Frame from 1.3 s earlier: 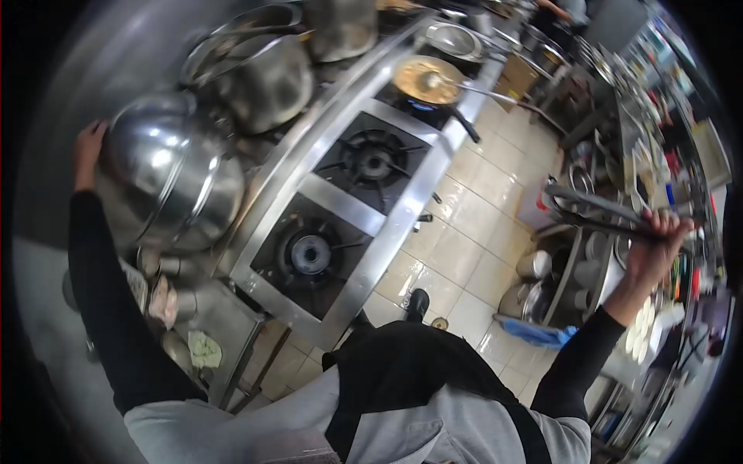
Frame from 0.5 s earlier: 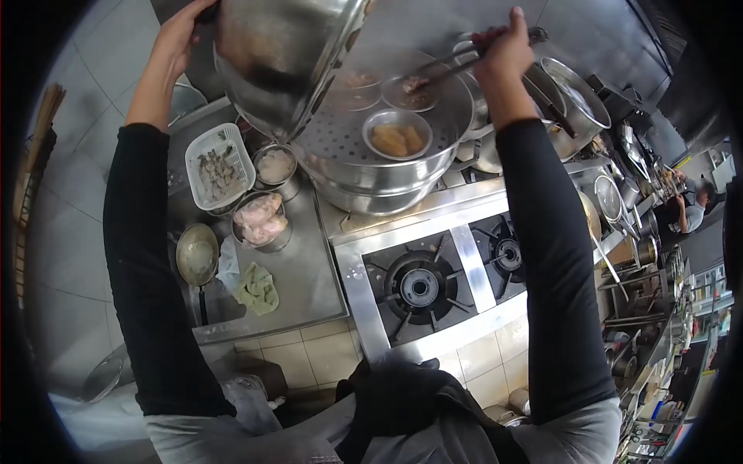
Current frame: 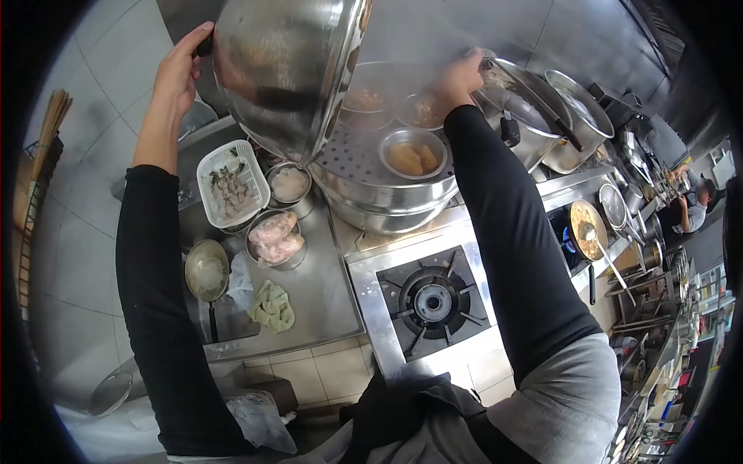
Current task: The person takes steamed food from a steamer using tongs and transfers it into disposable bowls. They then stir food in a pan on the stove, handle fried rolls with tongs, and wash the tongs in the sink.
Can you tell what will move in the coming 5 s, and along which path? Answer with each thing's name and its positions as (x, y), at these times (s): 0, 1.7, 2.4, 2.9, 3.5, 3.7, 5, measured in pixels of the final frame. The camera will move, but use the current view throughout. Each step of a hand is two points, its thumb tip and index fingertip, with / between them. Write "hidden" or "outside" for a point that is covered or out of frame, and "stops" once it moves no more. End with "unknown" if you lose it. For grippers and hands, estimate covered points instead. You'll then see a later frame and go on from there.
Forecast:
metal tongs: (474, 66) hidden hidden hidden (619, 446) (636, 403) (492, 96)
domed steel steamer lid: (284, 72) hidden hidden hidden (471, 151) (471, 151) (291, 73)
metal bowl of braised food: (420, 110) outside outside outside stops
left hand: (205, 27)/(212, 27) (627, 298)/(634, 281) (584, 398)/(592, 383) (549, 400)/(558, 386) (533, 319)/(531, 317) (481, 196)/(474, 183) (219, 12)/(227, 16)

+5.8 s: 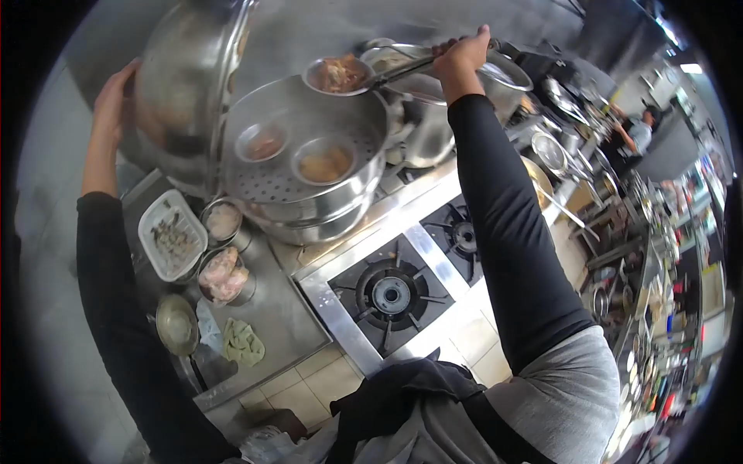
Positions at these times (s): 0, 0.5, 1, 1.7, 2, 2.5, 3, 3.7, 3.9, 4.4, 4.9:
metal tongs: (424, 63) (620, 301) (623, 404) outside (621, 434) (637, 324) (422, 85) (311, 108) (339, 75) (621, 229) (621, 448)
domed steel steamer lid: (192, 93) (333, 128) (333, 128) (333, 128) (333, 128) (318, 119) (251, 103) (201, 116) (191, 105) (276, 89) hidden
metal bowl of braised food: (338, 75) (591, 260) (616, 373) (615, 433) hidden hidden hidden hidden hidden (613, 434) (613, 434)
metal bowl of braised food: (262, 144) (262, 144) (262, 144) (262, 144) (262, 144) (262, 144) (262, 144) (246, 145) (259, 110) (625, 250) (610, 406)
left hand: (132, 61)/(138, 68) (324, 40)/(321, 34) unknown
right hand: (487, 28)/(466, 39) (667, 317)/(647, 317) unknown

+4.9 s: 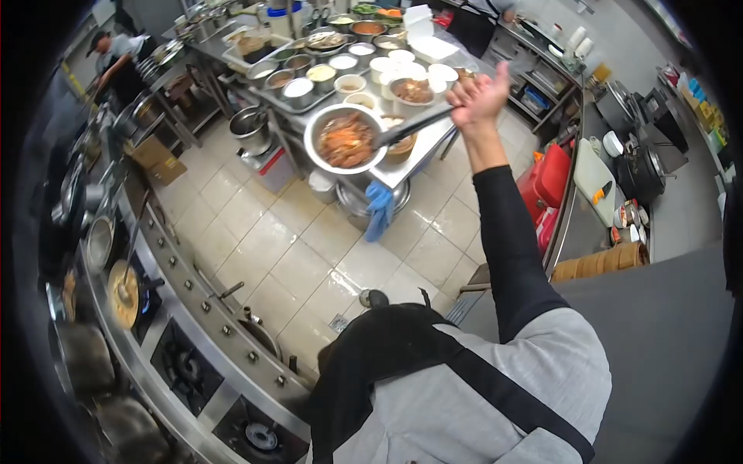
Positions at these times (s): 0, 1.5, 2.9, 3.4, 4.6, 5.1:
metal tongs: (427, 121) (566, 109) (501, 38) (517, 34) (523, 63) (516, 66)
metal bowl of braised food: (346, 139) (527, 108) (472, 50) (480, 44) (494, 59) (487, 65)
left hand: (149, 461)/outside (467, 80)/(464, 84) (470, 82)/(446, 73) (472, 77)/(447, 67) (469, 145)/(455, 145) (461, 154)/(449, 156)
right hand: (509, 65)/(487, 94) (604, 103)/(591, 107) (523, 15)/(516, 27) (533, 33)/(518, 39) (558, 56)/(545, 60) (546, 55)/(534, 61)

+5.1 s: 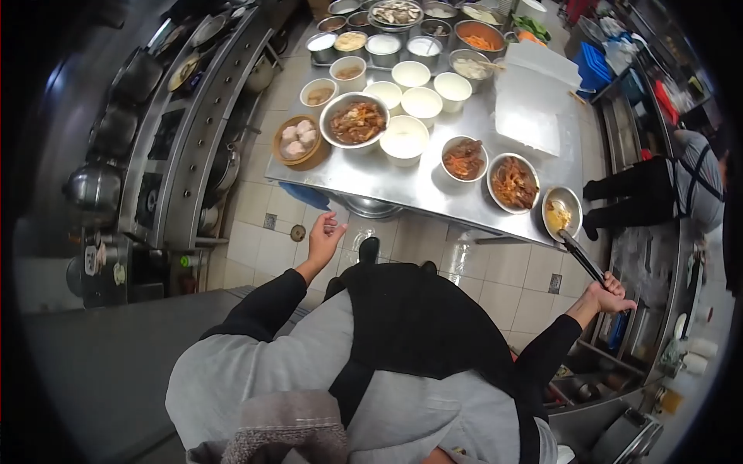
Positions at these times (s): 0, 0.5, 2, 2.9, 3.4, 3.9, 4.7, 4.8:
metal tongs: (589, 264) (611, 295) (367, 147) (512, 168) (480, 158) (428, 166) (489, 174) (542, 209)
metal bowl of braised food: (354, 121) (354, 121) (342, 109) (453, 119) (438, 127) (425, 131) (453, 129) (488, 142)
left hand: (345, 227)/(335, 214) (272, 196)/(265, 192) (310, 117)/(318, 99) (407, 174)/(377, 135) (412, 171)/(395, 126) (408, 174)/(383, 116) (396, 194)/(375, 146) (376, 203)/(364, 161)
right hand: (636, 313)/(615, 295) (672, 331)/(650, 335) (458, 173)/(410, 176) (646, 215)/(587, 210) (600, 190)/(542, 186) (440, 203)/(455, 189) (595, 268)/(542, 223) (637, 301)/(595, 263)

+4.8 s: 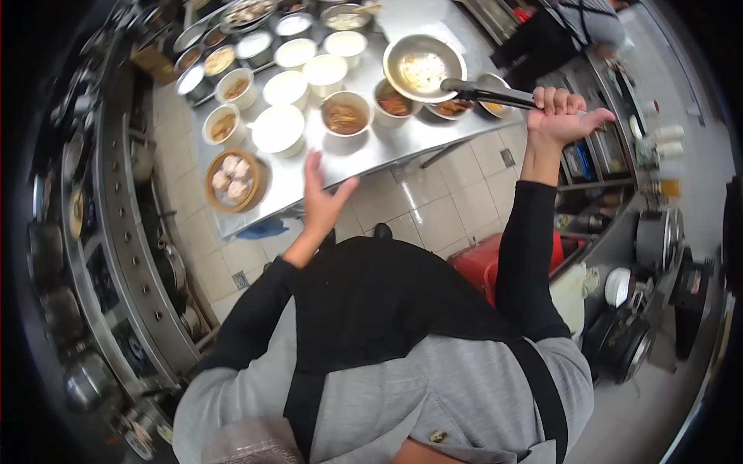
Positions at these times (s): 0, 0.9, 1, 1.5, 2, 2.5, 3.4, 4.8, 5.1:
metal tongs: (506, 97) (569, 117) (570, 114) (524, 136) (503, 134) (523, 118) (331, 88) (543, 127) (581, 114)
metal bowl of braised food: (449, 106) (449, 106) (449, 106) (449, 106) (448, 96) (454, 84) (301, 109) (500, 92) (494, 94)
metal bowl of braised food: (424, 68) (498, 95) (498, 95) (498, 95) (498, 95) (498, 95) (498, 95) hidden hidden
white paper bowl: (279, 130) (279, 130) (279, 130) (279, 130) (279, 130) (274, 130) (287, 150) (298, 140) (299, 140)
left hand: (354, 182)/(313, 153) (286, 277)/(265, 270) (284, 287)/(265, 283) (284, 268)/(280, 264) (301, 241)/(292, 233) (311, 140)/(252, 149) (310, 160)/(244, 137) (322, 159)/(258, 154) (284, 184)/(257, 178)
right hand: (618, 125)/(571, 116) (630, 144)/(606, 132) (642, 140)/(619, 137) (592, 143)/(570, 145) (563, 146)/(539, 150) (614, 124)/(583, 130) outside/(384, 52) (607, 153)/(582, 148) (636, 134)/(618, 129)

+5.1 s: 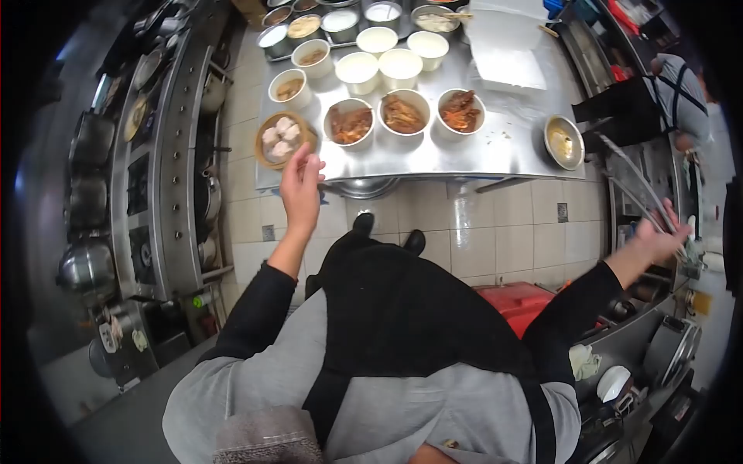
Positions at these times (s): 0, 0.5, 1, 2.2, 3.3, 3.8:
metal tongs: (641, 191) (483, 169) (527, 258) (640, 290) (692, 216) (661, 188)
white paper bowl: (460, 114) (459, 113) (511, 203) (649, 269) (705, 201) (709, 201)
white paper bowl: (404, 114) (404, 114) (402, 111) (669, 152) (688, 163) hidden
white paper bowl: (349, 123) (347, 127) (357, 140) (699, 178) (704, 185) (710, 187)
left hand: (321, 160)/(301, 146) (333, 140)/(326, 145) (363, 122)/(378, 115) (669, 150)/(671, 150) (693, 173)/(690, 171) (614, 208)/(607, 211)
right hand: (689, 233)/(672, 221) (473, 123)/(477, 137) (525, 217)/(531, 229) (640, 285)/(639, 287) (698, 209)/(693, 210) (658, 188)/(657, 186)

